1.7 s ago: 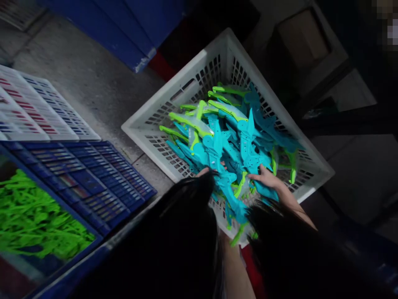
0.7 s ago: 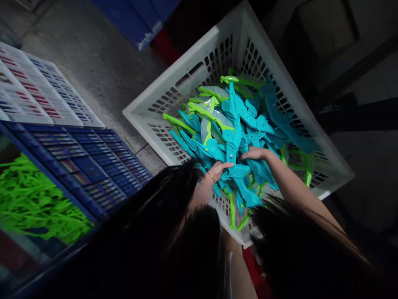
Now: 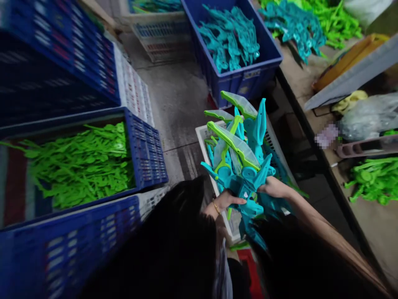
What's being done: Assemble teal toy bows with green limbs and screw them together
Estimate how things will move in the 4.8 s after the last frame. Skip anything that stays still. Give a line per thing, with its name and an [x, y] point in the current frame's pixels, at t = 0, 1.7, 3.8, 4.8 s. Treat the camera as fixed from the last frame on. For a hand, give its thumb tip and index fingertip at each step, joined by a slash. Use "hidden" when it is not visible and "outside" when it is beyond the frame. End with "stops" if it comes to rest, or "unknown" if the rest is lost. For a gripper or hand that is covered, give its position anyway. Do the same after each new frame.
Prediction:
bunch of teal and green toy bows: [243, 166] outside hidden hidden
left hand: [246, 203]/[246, 195] outside [233, 172]/[235, 176] [233, 176]/[234, 177]
right hand: [256, 190]/[254, 189] outside [236, 169]/[238, 171] unknown

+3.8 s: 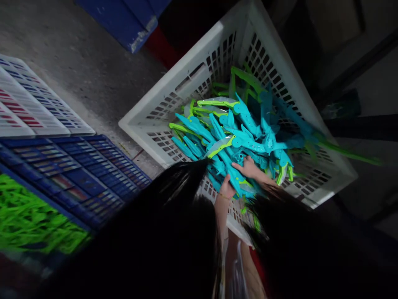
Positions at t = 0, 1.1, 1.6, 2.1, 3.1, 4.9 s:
bunch of teal and green toy bows: [236, 149] [233, 158] [216, 290] hidden outside hidden
left hand: [230, 171]/[236, 170] [231, 181]/[235, 177] outside unknown

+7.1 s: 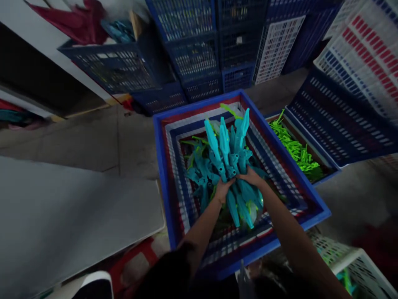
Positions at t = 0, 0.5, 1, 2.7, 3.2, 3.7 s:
left hand: [236, 176]/[231, 171] [246, 176]/[242, 174] [357, 278]/[355, 257] outside outside outside
right hand: [235, 174]/[239, 162] [274, 197]/[275, 190] outside outside outside outside

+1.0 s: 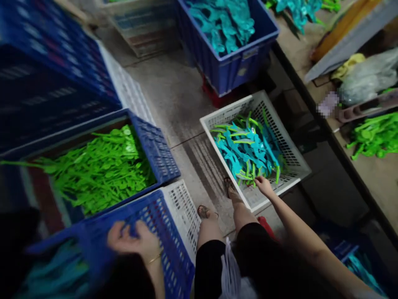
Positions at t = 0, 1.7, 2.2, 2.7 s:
bunch of teal and green toy bows: hidden [246, 145] [259, 144] [195, 152]
left hand: [161, 208]/[142, 204] [249, 155]/[247, 156] [262, 157]/[259, 158] [194, 198]/[192, 183]
right hand: [253, 178]/[254, 178] [252, 152]/[255, 148] [272, 154]/[271, 144] [226, 183]/[219, 143]

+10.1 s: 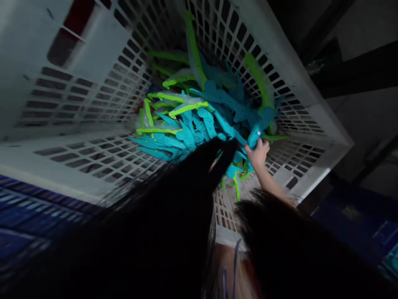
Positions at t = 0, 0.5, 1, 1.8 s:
bunch of teal and green toy bows: [227, 125] [219, 123] [217, 127] hidden
right hand: [244, 145]/[254, 139] [238, 124]/[243, 111] [233, 136]/[233, 130] unknown

